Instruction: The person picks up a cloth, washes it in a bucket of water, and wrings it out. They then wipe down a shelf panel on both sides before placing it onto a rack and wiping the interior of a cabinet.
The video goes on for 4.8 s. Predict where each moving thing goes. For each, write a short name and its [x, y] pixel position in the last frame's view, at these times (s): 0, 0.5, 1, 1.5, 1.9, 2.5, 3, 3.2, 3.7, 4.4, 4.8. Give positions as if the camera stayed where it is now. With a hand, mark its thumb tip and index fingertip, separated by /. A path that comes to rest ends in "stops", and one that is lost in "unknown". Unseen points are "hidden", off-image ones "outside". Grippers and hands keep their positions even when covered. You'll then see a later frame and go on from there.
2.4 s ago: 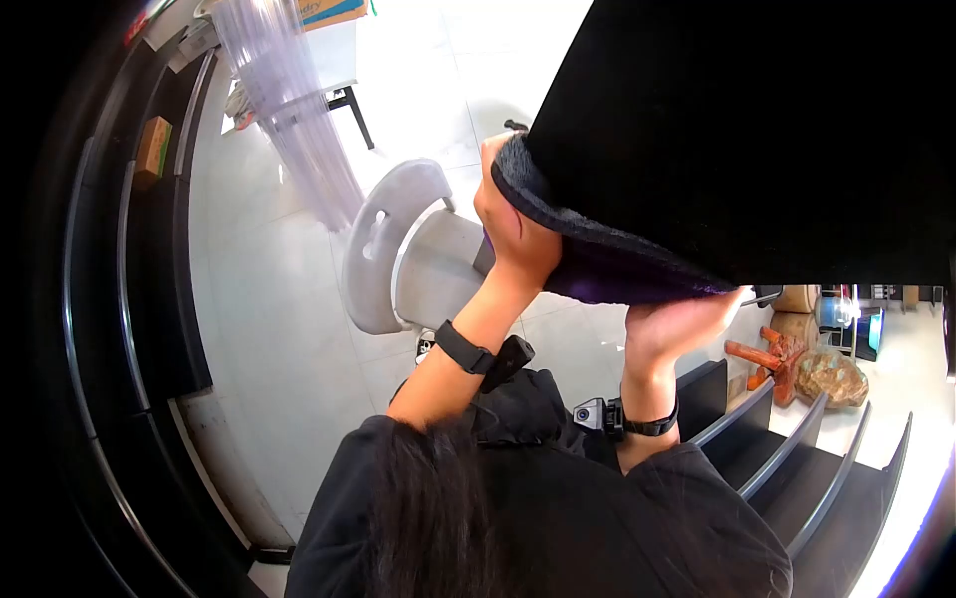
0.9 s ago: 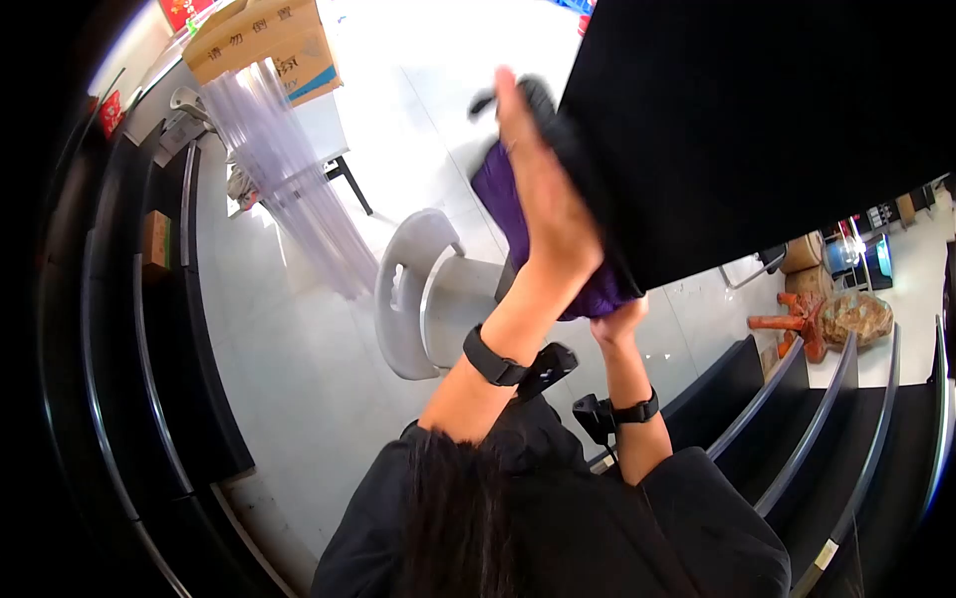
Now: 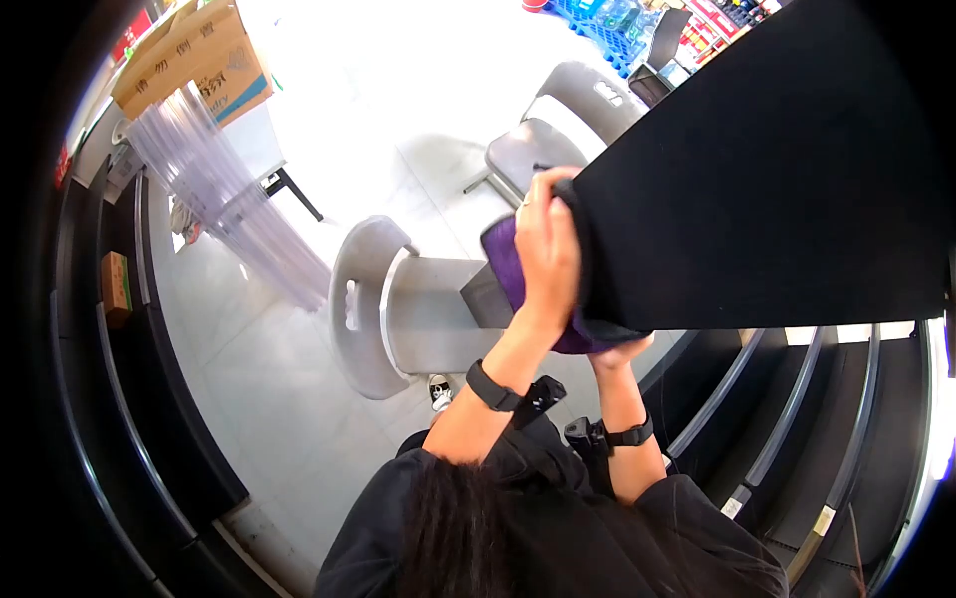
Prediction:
purple and grey cloth: [560, 277] [573, 319] [604, 324] [527, 298] [527, 314] [488, 309] [477, 316] [476, 318] [501, 325] [476, 362] [465, 375]
black shelf panel: [680, 239] [650, 267] [704, 307] [648, 299] [594, 295] [521, 284] [505, 285] [503, 283] [533, 279] [520, 264] [495, 265]
left hand: [566, 195]/[579, 169] [543, 242]/[544, 230] [550, 289]/[551, 275] [572, 263]/[576, 245] [501, 274]/[511, 275] [448, 285]/[462, 288] [445, 294]/[456, 296] [447, 295]/[456, 296] [468, 310]/[469, 307] [433, 352]/[435, 356] [425, 368]/[429, 378]
right hand: [643, 301]/[619, 260] [690, 329]/[665, 269] [695, 328]/[678, 295] [632, 299]/[615, 274] [629, 313]/[603, 269] [550, 294]/[544, 276] [527, 295]/[521, 282] [526, 295]/[521, 285] [555, 300]/[545, 293] [523, 328]/[510, 320] [509, 336]/[496, 331]

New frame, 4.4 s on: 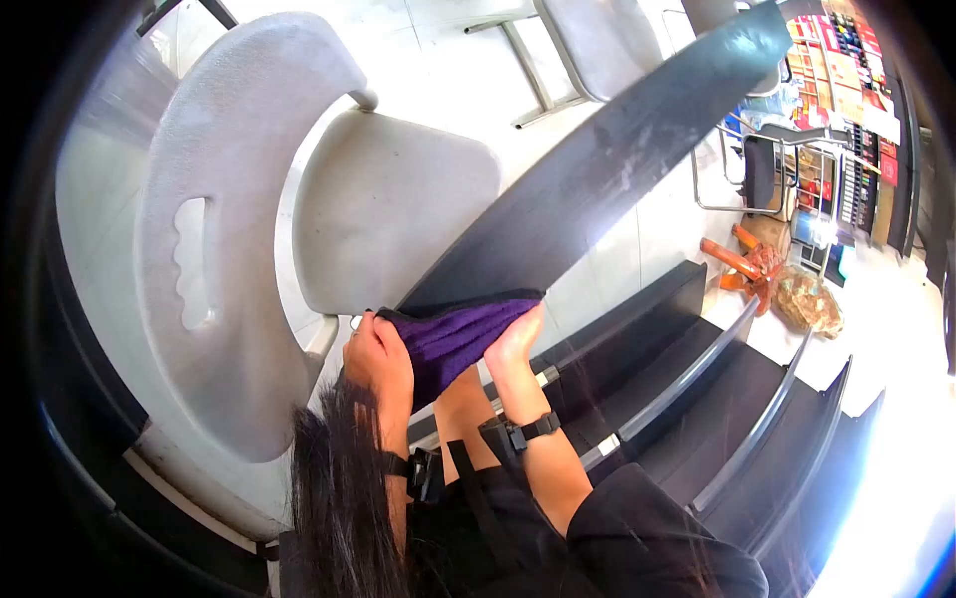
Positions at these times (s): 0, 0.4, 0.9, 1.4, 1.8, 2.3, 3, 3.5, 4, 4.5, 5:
purple and grey cloth: [448, 338] [426, 356] [427, 369] [432, 386] [428, 418] [419, 374] [410, 375] [393, 390] [405, 387] [437, 452] [342, 556]
black shelf panel: [575, 187] [519, 164] [451, 211] [448, 317] [425, 383] [420, 326] [457, 284] stops
left hand: [373, 318]/[374, 316] [357, 345]/[361, 352] [361, 342]/[365, 354] [379, 382]/[373, 381] [365, 439]/[366, 442] [365, 421]/[369, 416] [381, 400]/[385, 390] [380, 390]/[385, 378] [392, 388]/[399, 375] [381, 471]/[380, 461] [315, 580]/[314, 585]
right hand: [533, 285]/[511, 262] [505, 294]/[482, 275] [490, 319]/[466, 306] [480, 343]/[462, 335] [489, 352]/[465, 341] [454, 335]/[433, 321] [443, 323]/[444, 330] [389, 394]/[384, 384] [415, 385]/[414, 376] [454, 432]/[453, 409] [350, 537]/[343, 519]

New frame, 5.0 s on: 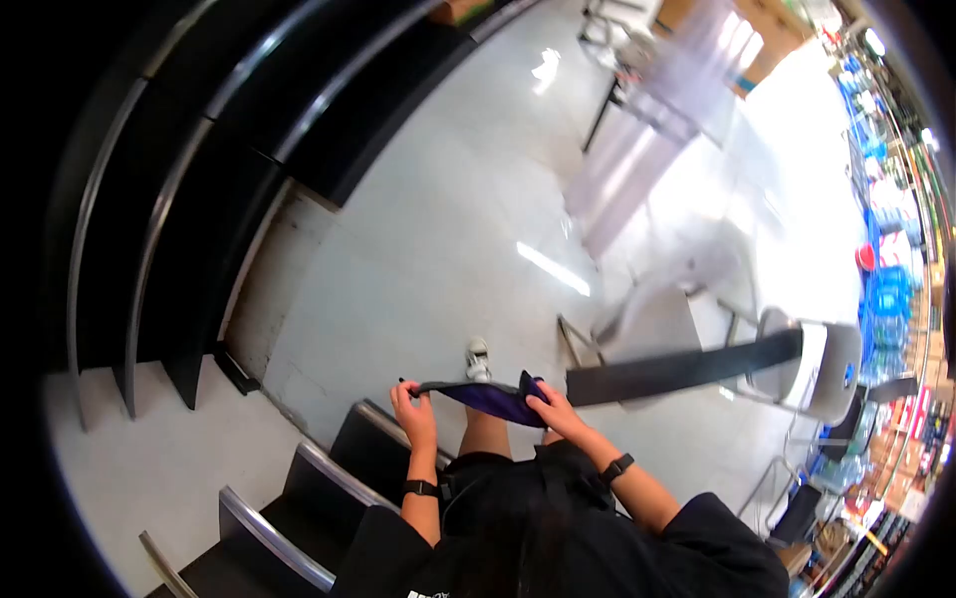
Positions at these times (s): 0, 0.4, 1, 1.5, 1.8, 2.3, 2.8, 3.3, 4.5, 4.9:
purple and grey cloth: [490, 399] [395, 309] [358, 150] [289, 131] [266, 146] [253, 143] [238, 202] [244, 193] [252, 170] [269, 165]
left hand: [423, 386]/[416, 385] [356, 300]/[347, 294] [334, 171]/[321, 133] [302, 145]/[281, 133] [269, 148]/[263, 143] [259, 141]/[254, 141] [237, 188]/[224, 200] [248, 182]/[236, 180] [257, 149]/[254, 146] [270, 156]/[267, 156]
right hand: [528, 395]/[528, 389] [415, 331]/[435, 288] [356, 140]/[356, 141] [277, 134]/[290, 142] [256, 151]/[267, 152] [252, 134]/[269, 126] [355, 155]/[361, 158] [432, 181]/[436, 185] [373, 185]/[376, 188] [334, 182]/[334, 182]

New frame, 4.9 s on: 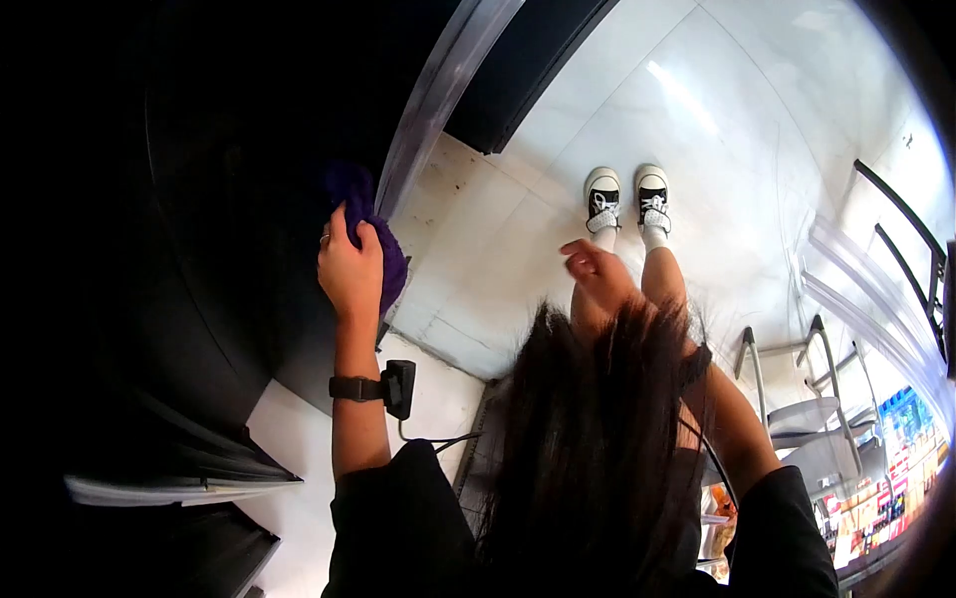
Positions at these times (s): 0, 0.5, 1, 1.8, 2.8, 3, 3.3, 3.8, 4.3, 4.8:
purple and grey cloth: [373, 247] [447, 313] [385, 254] [363, 256] [279, 223] [275, 215] [271, 216] [274, 216] [273, 222] [269, 204]
left hand: [360, 220]/[344, 205] [443, 333]/[430, 310] [334, 285]/[323, 247] [339, 276]/[325, 242] [227, 173]/[222, 150] [222, 163]/[221, 139] [224, 154]/[233, 134] [221, 179]/[226, 149] [236, 174]/[248, 152] [228, 139]/[227, 118]
right hand: [571, 262]/[566, 251] [442, 337]/[449, 280] [371, 273]/[376, 229] [363, 280]/[384, 262] [324, 268]/[305, 242] [316, 258]/[308, 235] [316, 250]/[311, 231] [313, 254]/[308, 239] stops

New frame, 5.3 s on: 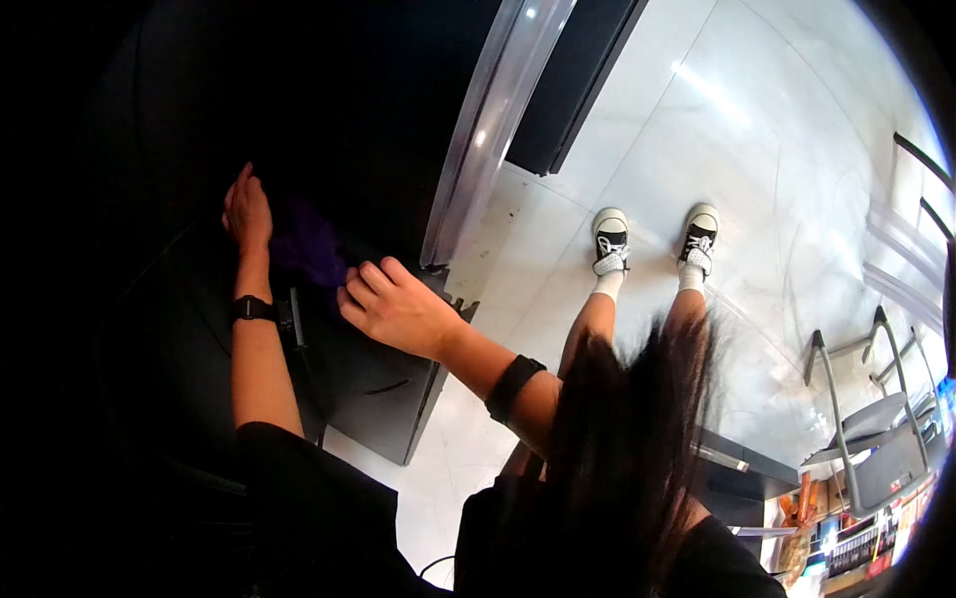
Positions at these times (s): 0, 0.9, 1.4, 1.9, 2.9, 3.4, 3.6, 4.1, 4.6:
purple and grey cloth: [306, 244] [312, 294] [321, 296] [337, 280] hidden hidden hidden hidden hidden
black shelf panel: [572, 82] [572, 82] [572, 82] [572, 82] [572, 82] [620, 31] [646, 7] [687, 4] [695, 23]
left hand: [250, 170]/[246, 156] [247, 228]/[243, 219] [266, 256]/[261, 243] [266, 244]/[262, 227] [518, 161]/[512, 168] [537, 158]/[537, 158] [539, 158]/[537, 156] [593, 157]/[566, 132] [584, 174]/[585, 133]
right hand: [364, 303]/[356, 288] [366, 314]/[362, 309] [368, 317]/[366, 311] [366, 318]/[367, 309] [649, 78]/[666, 65] [623, 47]/[635, 47] [632, 49]/[646, 46] [634, 46]/[648, 44] [647, 51]/[658, 44]

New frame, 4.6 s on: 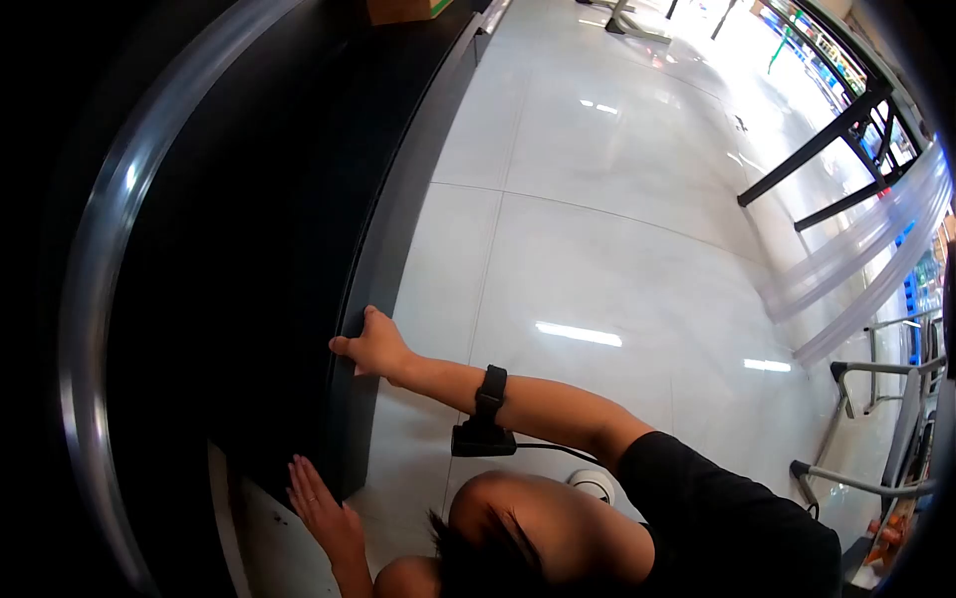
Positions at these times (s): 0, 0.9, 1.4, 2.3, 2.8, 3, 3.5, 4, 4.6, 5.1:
black shelf panel: [299, 277] [264, 332] [255, 372] [298, 271] [329, 209] [325, 164] [347, 126] [354, 68] outside hidden
left hand: [338, 496]/[305, 451] [335, 469]/[314, 436] [336, 486]/[314, 454] [362, 520]/[347, 479] [315, 512]/[303, 475] [278, 508]/[279, 452] [277, 504]/[263, 445] [220, 518]/[213, 453] unknown
right hand: [336, 337]/[360, 323] [370, 214]/[381, 207] [374, 209]/[381, 207] [421, 238]/[435, 225] [423, 250]/[442, 240] [423, 241]/[443, 231] [430, 225]/[453, 219] [444, 220]/[460, 218] [483, 223]/[496, 225] [535, 180]/[531, 197]

